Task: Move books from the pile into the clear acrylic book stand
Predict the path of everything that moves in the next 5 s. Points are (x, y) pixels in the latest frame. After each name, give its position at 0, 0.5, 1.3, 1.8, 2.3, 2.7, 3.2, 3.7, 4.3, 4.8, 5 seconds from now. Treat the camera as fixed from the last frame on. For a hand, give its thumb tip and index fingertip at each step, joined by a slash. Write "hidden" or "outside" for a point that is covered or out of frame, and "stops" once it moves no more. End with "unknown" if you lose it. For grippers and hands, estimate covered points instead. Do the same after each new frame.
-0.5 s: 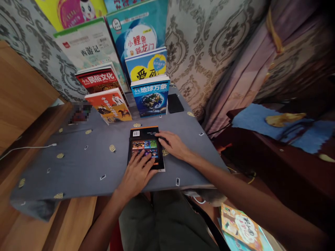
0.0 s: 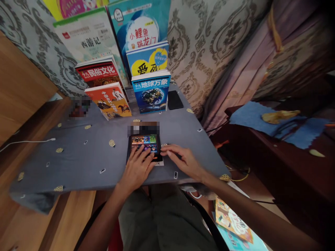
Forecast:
orange and black book with lion cover: (145, 144) (145, 144) (145, 144) (145, 144) (147, 143) (153, 148) (162, 174) (153, 156) (146, 145) (145, 148) (144, 148)
left hand: (153, 162)/(155, 154) (156, 165)/(154, 154) (157, 161)/(151, 149) (136, 148)/(135, 141) (136, 150)/(136, 143) (139, 157)/(143, 154) (166, 190)/(166, 169) (142, 172)/(145, 173) (136, 138)/(134, 136) (144, 142)/(146, 136) (154, 139)/(156, 134)
right hand: (167, 152)/(159, 151) (165, 163)/(157, 162) (152, 130)/(147, 127) (153, 143)/(149, 136) (154, 142)/(150, 135) (155, 138)/(146, 135) (147, 157)/(139, 161) (164, 125)/(154, 149) (160, 138)/(162, 140) (159, 131)/(164, 139) (168, 119)/(165, 121)

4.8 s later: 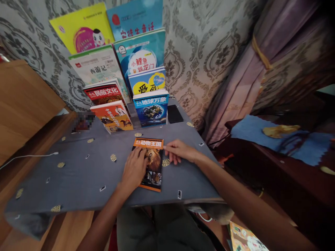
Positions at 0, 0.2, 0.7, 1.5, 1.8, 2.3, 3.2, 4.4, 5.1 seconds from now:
orange and black book with lion cover: (146, 163) (145, 163) (145, 163) (139, 158) stops
left hand: (145, 157)/(147, 150) (155, 154)/(157, 149) (160, 152)/(162, 145) (157, 157)/(159, 152) (158, 154)/(158, 154) (160, 154)/(158, 155) (152, 184)/(151, 167) (144, 175)/(149, 166) (132, 151)/(132, 144)
right hand: (159, 146)/(165, 154) (168, 134)/(166, 135) (166, 139)/(161, 136) (167, 141)/(161, 140) (167, 140)/(161, 138) (164, 144)/(160, 144) (148, 143)/(146, 139) (154, 178)/(150, 181) (138, 148)/(142, 138)

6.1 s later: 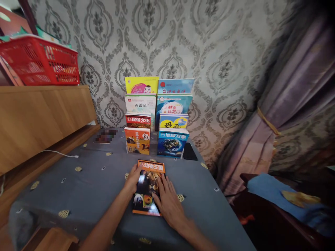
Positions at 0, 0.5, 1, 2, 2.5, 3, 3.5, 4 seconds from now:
orange and black book with lion cover: (150, 186) (146, 173) (136, 155) (138, 137) (138, 138) stops
left hand: (143, 163)/(142, 164) (132, 149)/(139, 154) unknown
right hand: (153, 192)/(155, 176) (155, 173)/(162, 160) (149, 157)/(149, 149) (150, 139)/(148, 135) (150, 139)/(148, 135) (149, 144)/(149, 136) stops

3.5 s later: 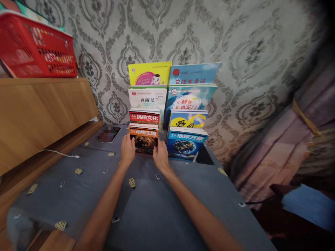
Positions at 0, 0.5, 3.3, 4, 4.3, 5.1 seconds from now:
red and black book with landmarks cover: (108, 134) (108, 134) (110, 136) (106, 157) (107, 163) (141, 198)
left hand: (133, 138)/(133, 132) (132, 139)/(132, 133) (112, 144)/(110, 144) (110, 145)/(108, 142) (110, 150)/(108, 147) (142, 175)/(140, 165)
right hand: (156, 147)/(155, 137) (157, 147)/(156, 137) (143, 178)/(138, 176) (142, 178)/(138, 176) (142, 177)/(138, 176) (157, 201)/(149, 198)

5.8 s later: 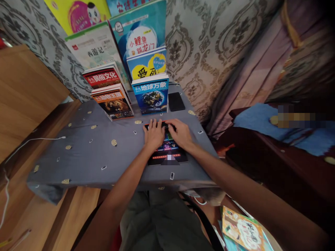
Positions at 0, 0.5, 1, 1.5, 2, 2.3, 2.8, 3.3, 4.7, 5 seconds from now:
red and black book with landmarks cover: (165, 142) (168, 141) (166, 143) (166, 143) (166, 143) (166, 143) (166, 143) (166, 143) (152, 143) (152, 143)
left hand: (163, 127)/(162, 120) (148, 129)/(152, 124) (150, 130)/(154, 126) (150, 131)/(154, 126) (150, 131)/(154, 126) (156, 134)/(159, 131) (181, 163)/(180, 156) (181, 164)/(180, 156) (155, 142)/(154, 143) (172, 149)/(169, 144)
right hand: (168, 125)/(162, 124) (158, 134)/(152, 129) (168, 132)/(166, 124) (170, 133)/(168, 126) (188, 163)/(178, 155) (195, 167)/(184, 160) (200, 161)/(193, 151) (197, 165)/(189, 155) (178, 124)/(172, 127) (176, 125)/(173, 133)

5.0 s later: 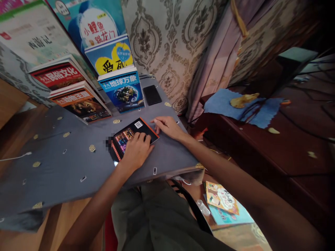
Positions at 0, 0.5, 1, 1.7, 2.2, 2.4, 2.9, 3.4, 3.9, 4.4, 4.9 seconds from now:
red and black book with landmarks cover: (132, 142) (132, 141) (131, 142) (141, 151) (141, 171) (140, 180) (141, 196) (133, 148) (144, 141) stops
left hand: (152, 145)/(149, 140) (151, 141)/(148, 141) (124, 139)/(125, 133) (121, 145)/(122, 142) (113, 172)/(125, 155) (112, 186)/(123, 163) (110, 194)/(118, 179) (113, 151)/(115, 146) (126, 146)/(128, 144) (125, 135)/(128, 129) (125, 135)/(128, 127)
right hand: (152, 120)/(151, 128) (156, 119)/(150, 122) (157, 138)/(153, 139) (145, 133)/(142, 128) (154, 165)/(146, 147) (164, 182)/(148, 153) (153, 176)/(139, 164) (146, 161)/(154, 169) (157, 143)/(164, 149) (130, 136)/(121, 128) (152, 124)/(144, 118)

